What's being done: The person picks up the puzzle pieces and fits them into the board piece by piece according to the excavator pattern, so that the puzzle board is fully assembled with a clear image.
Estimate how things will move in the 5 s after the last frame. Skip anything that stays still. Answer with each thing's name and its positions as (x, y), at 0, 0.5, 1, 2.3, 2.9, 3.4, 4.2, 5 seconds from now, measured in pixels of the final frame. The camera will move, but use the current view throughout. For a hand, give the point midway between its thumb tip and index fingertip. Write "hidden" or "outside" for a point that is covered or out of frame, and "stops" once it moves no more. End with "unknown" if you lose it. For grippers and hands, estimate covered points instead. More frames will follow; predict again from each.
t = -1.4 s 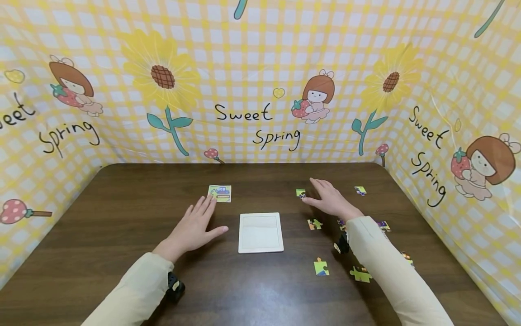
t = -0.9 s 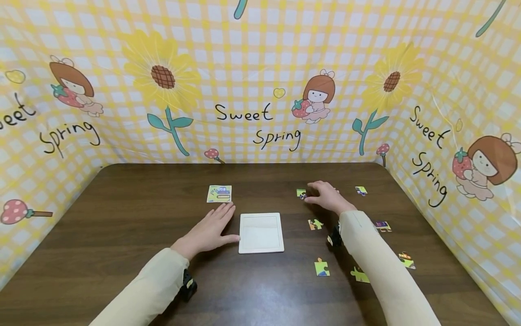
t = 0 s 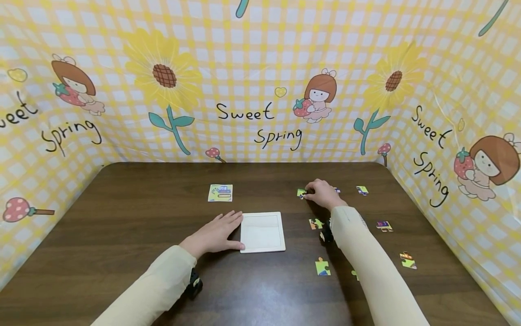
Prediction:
green corner puzzle piece with excavator arm joint: (302, 193) (297, 194) (275, 206) (249, 222) stops
right hand: (296, 193) (291, 195) (270, 205) (245, 221) (247, 218) (279, 197) (323, 190) (326, 193)

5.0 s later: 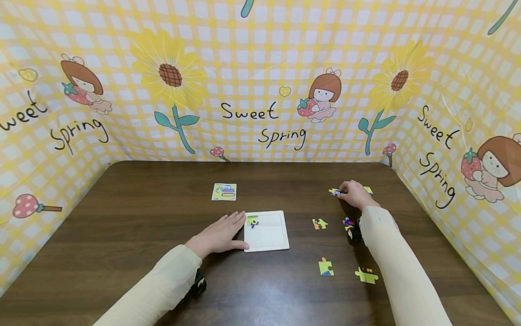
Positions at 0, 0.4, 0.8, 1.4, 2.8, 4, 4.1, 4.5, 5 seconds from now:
puzzle piece with blue cab window: (336, 192) (329, 190) (303, 193) (273, 216) (266, 220) stops
right hand: (330, 193) (322, 191) (298, 194) (268, 216) (256, 220) (341, 186) (346, 188) (353, 193) (352, 193)

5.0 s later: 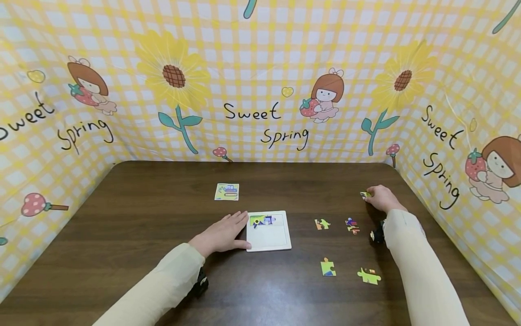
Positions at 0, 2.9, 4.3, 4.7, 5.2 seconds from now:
green corner puzzle piece with blue patch: (366, 195) (279, 219) stops
right hand: (355, 194) (269, 219) (312, 221) stops

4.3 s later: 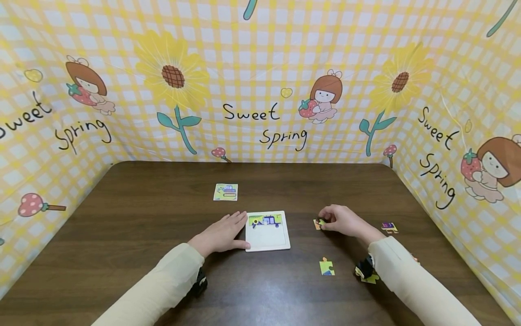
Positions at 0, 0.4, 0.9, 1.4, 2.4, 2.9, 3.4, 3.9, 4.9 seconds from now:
green and orange puzzle piece: (320, 224) (320, 224) (319, 223) (300, 220) (257, 231) stops
right hand: (311, 221) (313, 224) (313, 223) (294, 220) (253, 231) (251, 230) (251, 231) (251, 231) (318, 213)

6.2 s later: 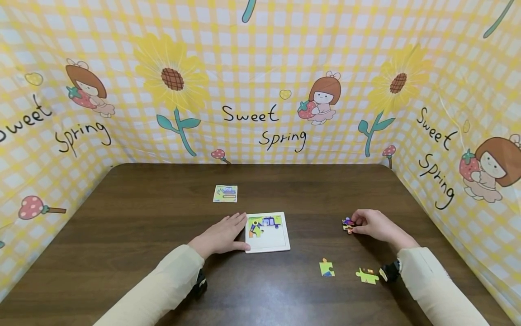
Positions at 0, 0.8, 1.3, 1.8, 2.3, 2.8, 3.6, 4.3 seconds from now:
purple and red puzzle piece: (348, 225) (310, 216) (283, 224) (270, 230) stops
right hand: (342, 225) (304, 217) (276, 224) (263, 229) (262, 230) (258, 231) (258, 232) (265, 223)

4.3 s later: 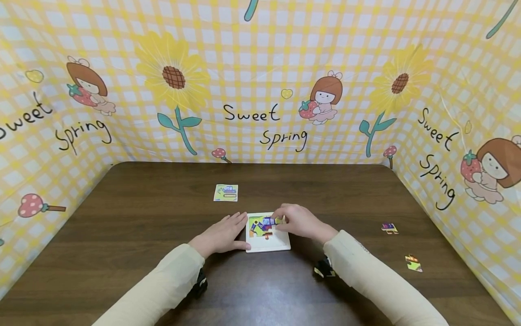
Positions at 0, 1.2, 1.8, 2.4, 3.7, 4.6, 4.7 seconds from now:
purple striped puzzle piece: (389, 228) hidden (389, 228) (382, 226) (291, 221) (275, 230) (275, 230)
right hand: (265, 223) (367, 219) (382, 229) (377, 228) (287, 222) (273, 229) (273, 229)

